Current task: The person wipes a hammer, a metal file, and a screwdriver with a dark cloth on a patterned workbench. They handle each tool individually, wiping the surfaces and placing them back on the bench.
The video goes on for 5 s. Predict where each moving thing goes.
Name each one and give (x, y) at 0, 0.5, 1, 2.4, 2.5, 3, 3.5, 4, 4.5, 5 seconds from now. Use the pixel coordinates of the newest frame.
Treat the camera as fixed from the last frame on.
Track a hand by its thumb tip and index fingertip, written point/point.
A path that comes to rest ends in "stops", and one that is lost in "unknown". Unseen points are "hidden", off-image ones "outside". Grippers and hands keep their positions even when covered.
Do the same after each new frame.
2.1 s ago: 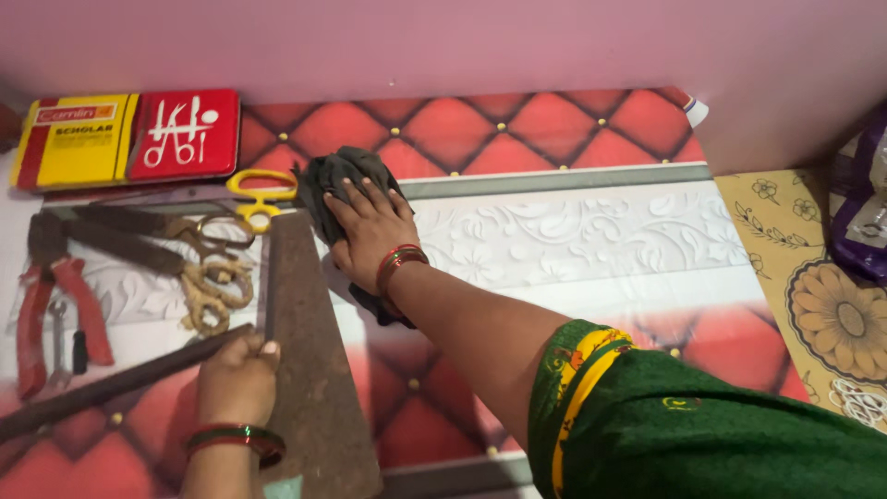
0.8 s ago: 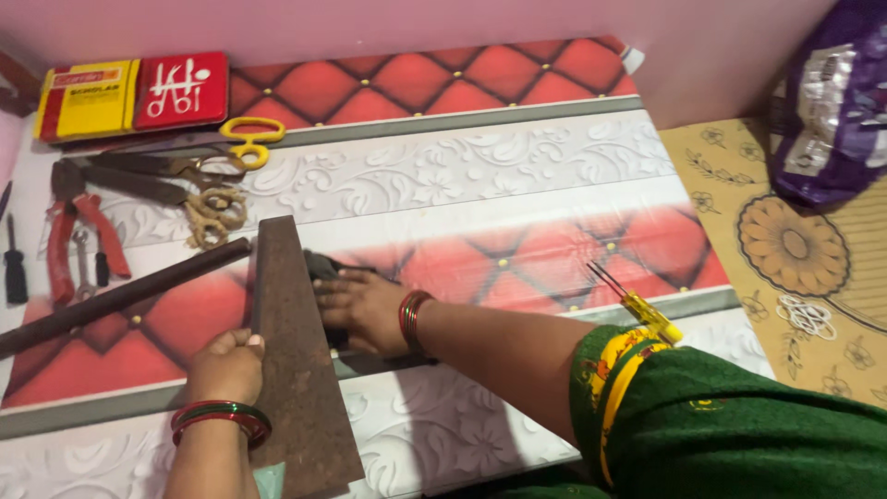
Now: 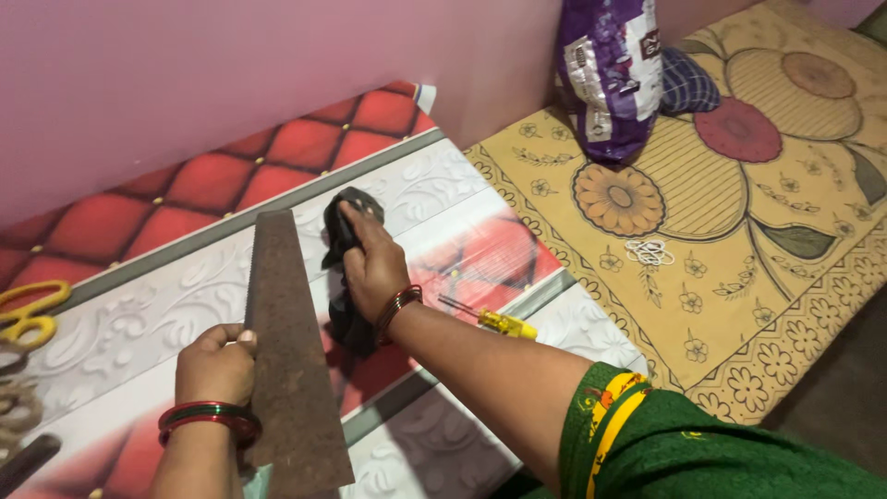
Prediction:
dark grey cloth: (349, 256) (421, 201) (441, 183) (242, 300) (236, 315) (220, 407) (225, 337) (113, 482) outside (218, 494)
rusty hand saw with teal handle: (294, 374) (352, 309) (344, 308) (220, 439) (214, 453) (189, 494) outside outside outside outside
left hand: (254, 331)/(251, 331) (320, 259)/(315, 261) (314, 269)/(309, 270) (161, 412)/(166, 417) (152, 426)/(157, 432) (120, 471)/(120, 466) outside outside outside outside
right hand: (357, 249)/(345, 204) (429, 182)/(440, 139) (429, 175)/(462, 146) (254, 340)/(226, 305) (251, 360)/(219, 325) (270, 469)/(212, 454) (227, 375)/(198, 333) outside outside outside

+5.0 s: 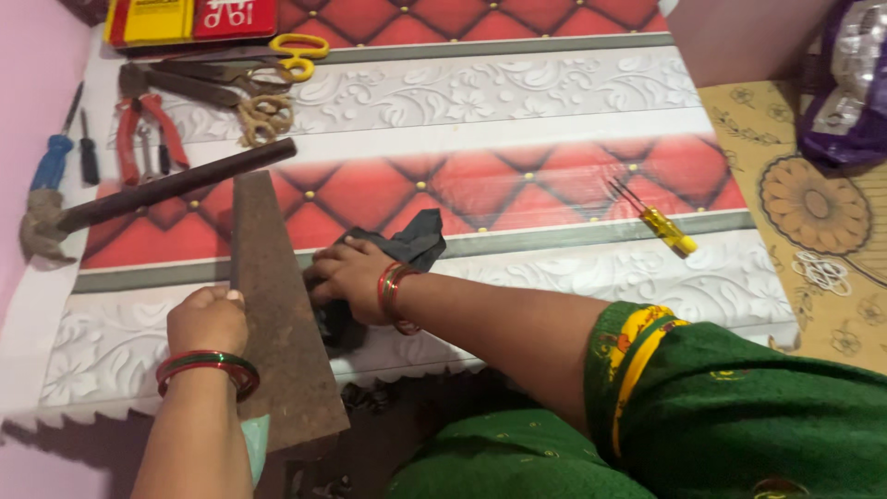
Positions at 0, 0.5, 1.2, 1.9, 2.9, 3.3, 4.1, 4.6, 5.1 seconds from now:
dark grey cloth: (381, 266) (463, 263) (543, 227) (536, 197) (502, 193) (499, 195) (508, 153) (514, 127) (512, 116)
rusty hand saw with teal handle: (281, 333) (367, 287) (434, 233) (457, 234) (459, 236) (459, 235) (462, 233) (460, 228) (463, 235)
left hand: (236, 294)/(238, 298) (335, 241)/(336, 247) (409, 195)/(403, 194) (429, 192)/(420, 193) (447, 278)/(421, 236) (445, 273)/(417, 229) (440, 276)/(431, 216) (425, 268)/(422, 226) (430, 271)/(423, 223)
right hand: (356, 303)/(311, 305) (446, 313)/(433, 332) (483, 269)/(488, 244) (513, 211)/(506, 166) (470, 241)/(451, 215) (484, 245)/(453, 219) (483, 190)/(459, 163) (490, 152)/(471, 126) (490, 149)/(473, 124)

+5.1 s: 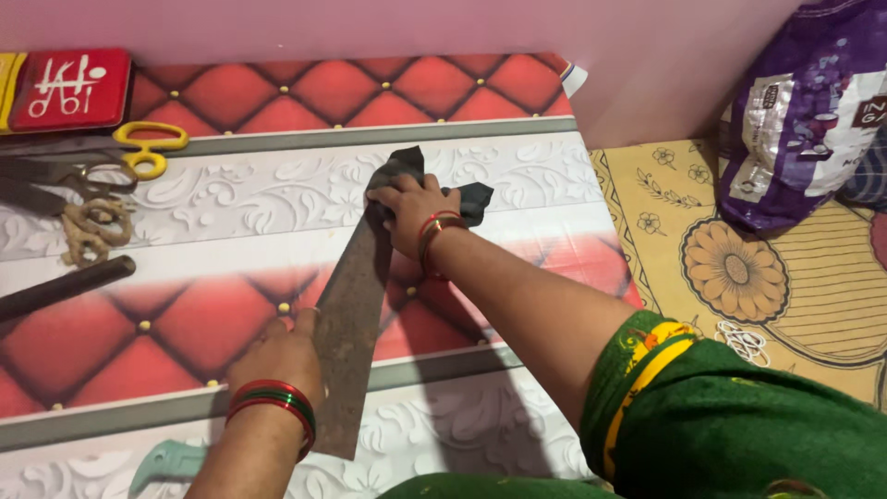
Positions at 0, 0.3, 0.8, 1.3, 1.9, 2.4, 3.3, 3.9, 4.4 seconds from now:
dark grey cloth: (416, 190) (407, 218) (396, 255) (427, 315) (452, 319) (379, 386) outside outside outside
rusty hand saw with teal handle: (346, 340) (338, 331) (341, 335) (348, 298) (304, 251) stops
left hand: (311, 379)/(309, 316) (316, 389)/(302, 310) (277, 471)/(233, 388) (258, 398)/(234, 363) (218, 327)/(188, 297) (300, 394)/(301, 333) outside outside outside
right hand: (389, 228)/(372, 197) (376, 259)/(362, 217) (389, 288)/(391, 224) (439, 306)/(443, 259) (453, 325)/(476, 274) (392, 411)/(392, 343) outside outside outside

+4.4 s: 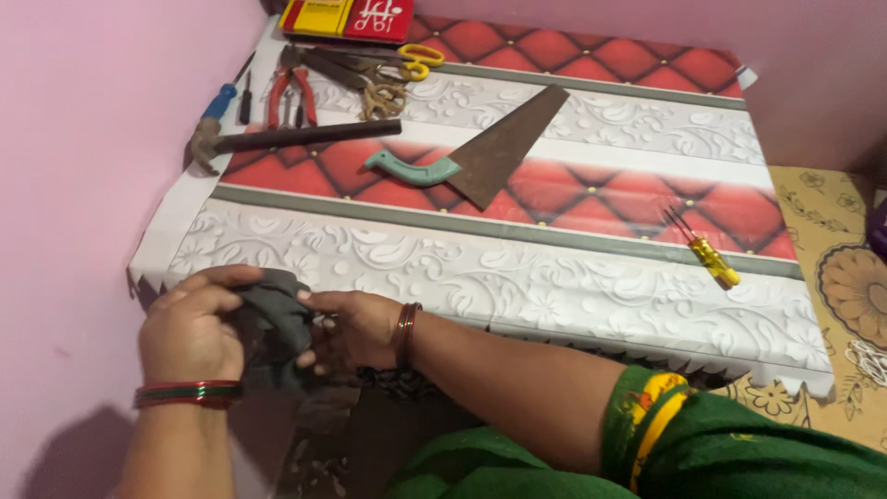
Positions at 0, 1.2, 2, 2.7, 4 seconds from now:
dark grey cloth: (274, 322) (633, 165) (656, 214) (626, 223) (602, 217)
pair of yellow-handled screwdrivers: (707, 254) hidden hidden (744, 277) (651, 158)
left hand: (229, 300)/(244, 269) (557, 168)/(562, 164) (680, 206)/(675, 181) (714, 290)/(721, 275) (638, 225)/(641, 222)
right hand: (302, 293)/(298, 322) (622, 167)/(619, 158) (648, 249)/(648, 244) (724, 309)/(743, 273) (641, 185)/(658, 171)

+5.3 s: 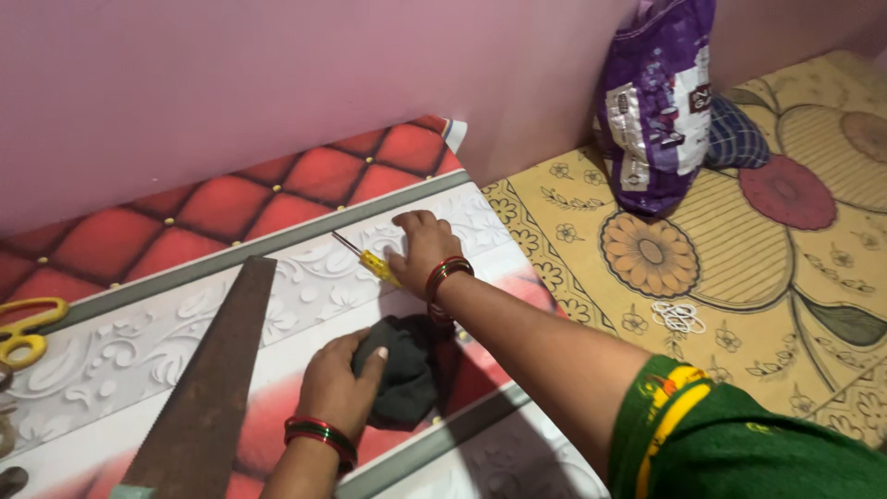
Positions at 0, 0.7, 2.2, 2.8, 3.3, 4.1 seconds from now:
dark grey cloth: (399, 367) (404, 372) (349, 355) (332, 358) (323, 368) (344, 379)
pair of yellow-handled screwdrivers: (374, 263) (374, 257) (305, 364) (266, 334) (219, 349) hidden
left hand: (379, 351)/(366, 330) (386, 351)/(373, 334) (323, 357)/(327, 345) (287, 329)/(291, 313) (240, 337)/(248, 311) (303, 343)/(322, 332)
right hand: (391, 257)/(396, 221) (376, 270)/(375, 245) (354, 315)/(351, 318) (367, 315)/(354, 290) (349, 351)/(379, 335) (327, 390)/(313, 331)

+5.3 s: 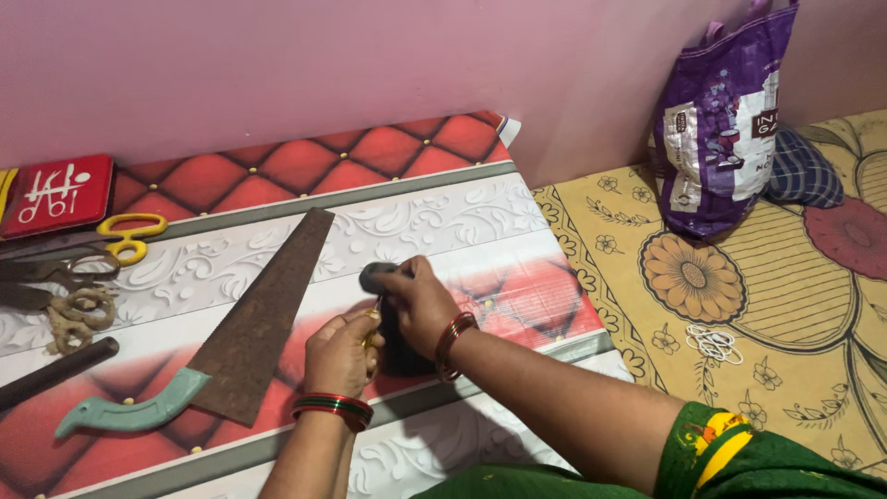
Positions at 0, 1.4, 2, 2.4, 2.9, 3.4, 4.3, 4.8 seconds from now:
dark grey cloth: (391, 312) (383, 316) (394, 318) (375, 318) (379, 315) (410, 295) (386, 304) (401, 276)
pair of yellow-handled screwdrivers: (371, 333) (360, 337) (367, 333) (359, 336) (363, 334) (371, 326) (370, 325) (350, 310)
left hand: (372, 315)/(377, 317) (352, 316)/(371, 317) (360, 318)/(378, 319) (351, 310)/(370, 312) (364, 307)/(371, 309) (366, 305)/(379, 304) (362, 300)/(371, 306) (344, 291)/(358, 296)
right hand: (397, 298)/(375, 277) (396, 319)/(368, 296) (402, 301)/(380, 280) (392, 321)/(366, 297) (395, 309)/(373, 284) (419, 275)/(405, 248) (399, 301)/(374, 277) (409, 268)/(398, 234)

